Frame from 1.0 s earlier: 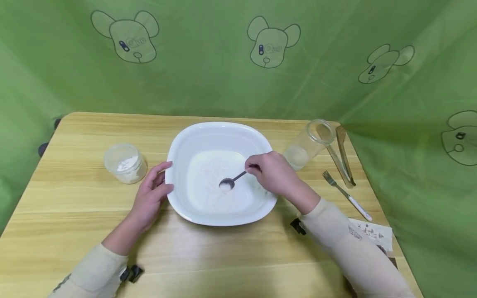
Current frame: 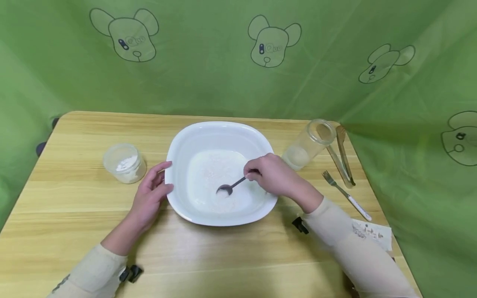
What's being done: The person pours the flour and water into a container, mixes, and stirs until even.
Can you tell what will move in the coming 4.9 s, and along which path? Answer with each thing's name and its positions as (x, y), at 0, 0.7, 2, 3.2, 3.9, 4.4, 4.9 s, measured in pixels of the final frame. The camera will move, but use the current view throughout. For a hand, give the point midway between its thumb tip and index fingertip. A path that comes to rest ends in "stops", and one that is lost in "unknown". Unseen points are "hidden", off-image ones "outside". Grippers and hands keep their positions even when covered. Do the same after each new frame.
small metal spoon: (238, 183) (240, 177) (241, 188) (244, 178) (253, 167) (249, 175) (235, 160)
right hand: (258, 174) (260, 170) (261, 180) (265, 171) (272, 162) (268, 166) (257, 157)

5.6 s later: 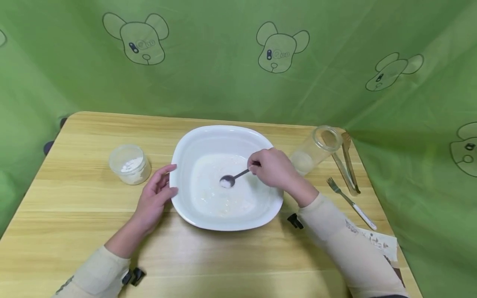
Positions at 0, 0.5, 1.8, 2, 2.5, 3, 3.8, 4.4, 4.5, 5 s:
small metal spoon: (241, 175) (244, 163) (248, 190) (263, 182) (258, 189) (253, 185) (263, 171) (256, 170) (245, 172) (235, 197)
right hand: (263, 166) (263, 161) (271, 180) (285, 171) (277, 177) (275, 174) (282, 165) (273, 166) (265, 169) (258, 188)

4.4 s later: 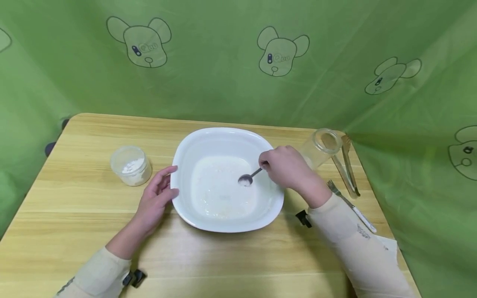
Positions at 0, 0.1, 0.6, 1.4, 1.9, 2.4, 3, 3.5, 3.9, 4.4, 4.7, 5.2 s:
small metal spoon: (256, 172) (246, 174) (236, 198) (250, 180) (242, 184) (238, 191) (236, 199) (237, 199) (236, 192) (250, 177) (254, 179) (234, 185)
right hand: (274, 168) (265, 171) (259, 190) (268, 176) (263, 180) (260, 185) (257, 188) (260, 186) (259, 182) (271, 171) (273, 172) (255, 178)

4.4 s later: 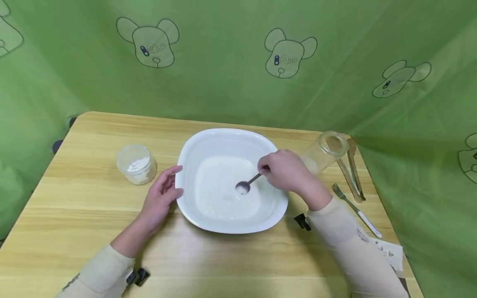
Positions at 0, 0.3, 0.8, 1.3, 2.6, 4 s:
small metal spoon: (255, 178) (259, 180) (239, 186) (234, 187) (223, 171) (218, 186)
right hand: (276, 173) (278, 174) (260, 179) (253, 182) (244, 168) (240, 178)

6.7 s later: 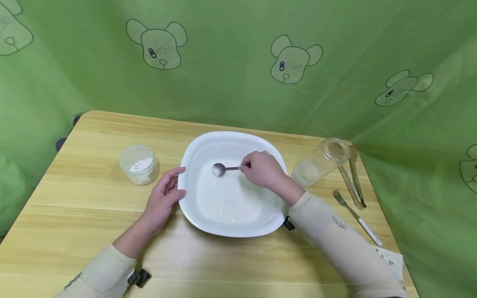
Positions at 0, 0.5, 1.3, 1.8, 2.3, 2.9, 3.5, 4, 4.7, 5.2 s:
small metal spoon: (233, 169) (226, 170) (244, 178) (233, 178) (237, 163) (260, 177) (262, 168) (261, 171) (267, 171) (254, 156)
right hand: (254, 170) (249, 171) (267, 172) (258, 173) (258, 165) (283, 175) (282, 167) (278, 163) (283, 161) (274, 153)

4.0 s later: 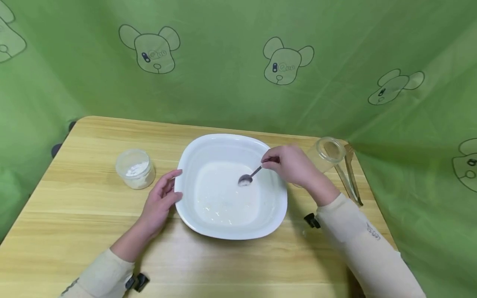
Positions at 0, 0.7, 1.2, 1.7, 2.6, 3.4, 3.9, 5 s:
small metal spoon: (256, 171) (263, 172) (250, 157) (262, 167) (260, 160) (261, 178) (258, 176) (236, 183)
right hand: (274, 164) (278, 161) (269, 154) (277, 161) (277, 156) (275, 167) (271, 168) (255, 177)

